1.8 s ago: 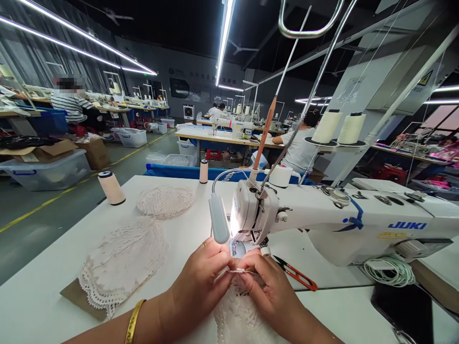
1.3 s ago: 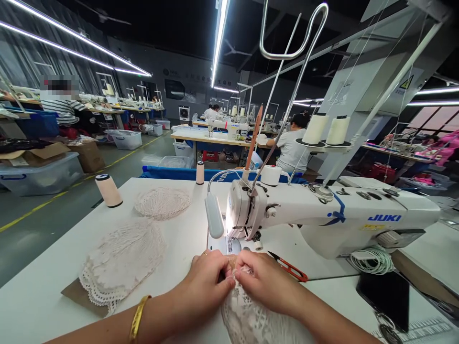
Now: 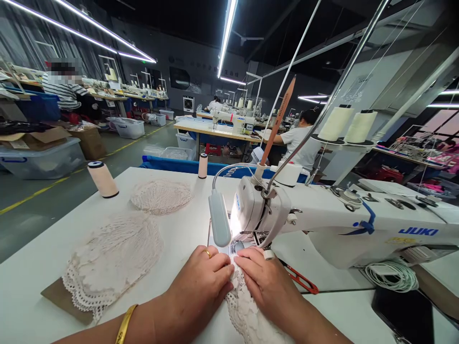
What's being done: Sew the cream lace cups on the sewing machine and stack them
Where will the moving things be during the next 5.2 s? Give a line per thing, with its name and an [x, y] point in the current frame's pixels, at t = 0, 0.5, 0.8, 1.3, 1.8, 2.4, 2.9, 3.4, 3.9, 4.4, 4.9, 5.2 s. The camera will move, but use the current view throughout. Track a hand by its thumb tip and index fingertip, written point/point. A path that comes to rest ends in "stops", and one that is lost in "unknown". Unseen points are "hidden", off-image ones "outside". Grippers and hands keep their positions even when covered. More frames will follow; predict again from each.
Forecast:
cream lace cup: [245, 308] [245, 303] [246, 302] [240, 262] [246, 265] [245, 266] [240, 271] [240, 261] [239, 259] [238, 258] [224, 249] [228, 266]
left hand: [225, 276]/[231, 280] [226, 270]/[230, 272] [227, 271]/[230, 273] [217, 272]/[231, 272] [231, 264]/[226, 268] [230, 259]/[229, 270] [229, 274]/[225, 291] [226, 275]/[230, 282] [223, 273]/[226, 278] [226, 255]/[228, 265] [218, 254]/[216, 253] [218, 276]/[218, 286]
right hand: [249, 268]/[234, 267] [250, 261]/[235, 259] [250, 259]/[236, 259] [247, 275]/[242, 282] [247, 257]/[244, 265] [245, 259]/[244, 267] [239, 299]/[244, 293] [243, 284]/[241, 286] [241, 275]/[243, 284] [243, 267]/[235, 255] [245, 270]/[234, 258] [242, 272]/[232, 276]

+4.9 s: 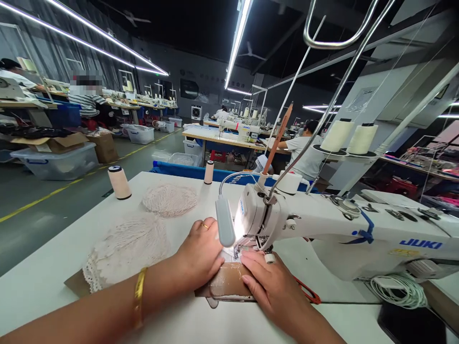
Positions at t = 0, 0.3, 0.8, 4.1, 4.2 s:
cream lace cup: [228, 252] [231, 268] [235, 268] [168, 200] [168, 199]
left hand: [222, 257]/[220, 255] [222, 277]/[222, 286] [231, 277]/[228, 289] [148, 171]/[145, 171] [150, 173]/[144, 171]
right hand: [248, 273]/[237, 261] [245, 275]/[235, 278] [251, 275]/[238, 278] [246, 273]/[236, 260] [246, 273]/[236, 260]

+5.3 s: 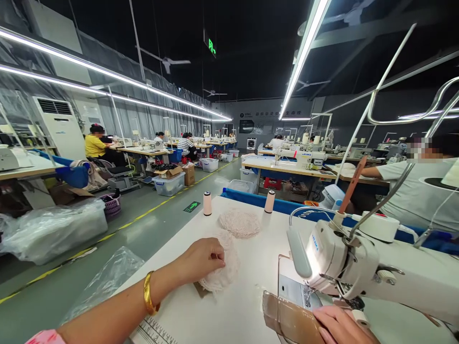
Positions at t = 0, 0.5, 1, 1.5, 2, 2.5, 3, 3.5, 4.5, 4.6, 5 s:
cream lace cup: [219, 262] outside outside outside outside outside outside outside outside outside [310, 324]
left hand: [221, 265]/[219, 269] [309, 304]/[305, 304] [318, 321]/[309, 329] [320, 322]/[328, 341] [324, 325]/[334, 332] [322, 323]/[323, 338] [305, 305]/[304, 308] [306, 303]/[303, 320] [304, 317]/[302, 319] outside/[307, 331] [300, 307]/[298, 314]

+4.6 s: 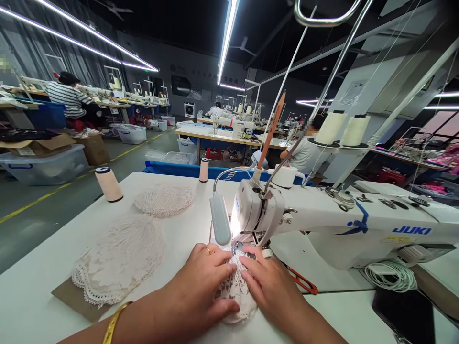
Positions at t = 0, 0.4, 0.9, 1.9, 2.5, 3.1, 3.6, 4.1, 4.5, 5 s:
cream lace cup: [235, 288] [236, 272] [238, 259] [238, 261] [238, 267] [238, 269] [239, 257] [238, 259] [236, 256] [233, 257]
left hand: [232, 310]/[230, 289] [225, 271]/[222, 279] [227, 270]/[222, 273] [237, 286]/[230, 275] [241, 286]/[230, 296] [230, 284]/[236, 300] [233, 266]/[233, 280] [228, 276]/[232, 292] [224, 273]/[229, 283] [223, 273]/[234, 277]
right hand: [248, 269]/[239, 264] [245, 274]/[243, 282] [248, 255]/[243, 263] [251, 256]/[247, 271] [246, 272]/[246, 287] [243, 288]/[254, 299] [249, 264]/[247, 277] [254, 281]/[239, 291] [254, 275]/[241, 284] [255, 275]/[241, 282]

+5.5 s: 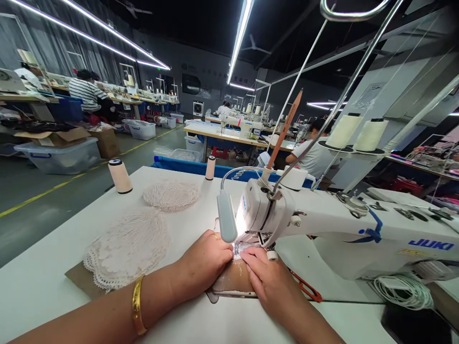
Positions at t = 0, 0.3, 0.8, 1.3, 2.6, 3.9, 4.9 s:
cream lace cup: [234, 250] [232, 250] [231, 284] [240, 286] [238, 260] [205, 276] [215, 302]
left hand: [225, 255]/[228, 266] [227, 257]/[229, 254] [222, 261]/[220, 273] [231, 276]/[231, 287] [228, 274]/[227, 289] [217, 245]/[212, 257] [233, 273]/[230, 280]
right hand: [255, 266]/[240, 261] [256, 265]/[239, 258] [253, 276]/[240, 285] [256, 273]/[249, 284] [255, 278]/[239, 281] [238, 276]/[221, 268] [241, 273]/[242, 278]

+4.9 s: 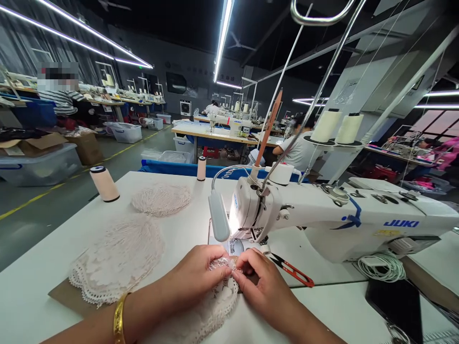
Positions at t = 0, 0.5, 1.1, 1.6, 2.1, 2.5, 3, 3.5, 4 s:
left hand: [229, 271]/[226, 278] [233, 268]/[227, 278] [234, 270]/[237, 274] [235, 270]/[228, 278] [235, 271]/[239, 267] [234, 267]/[231, 275] [233, 264]/[226, 274] [235, 268]/[239, 268] [233, 268]/[231, 272]

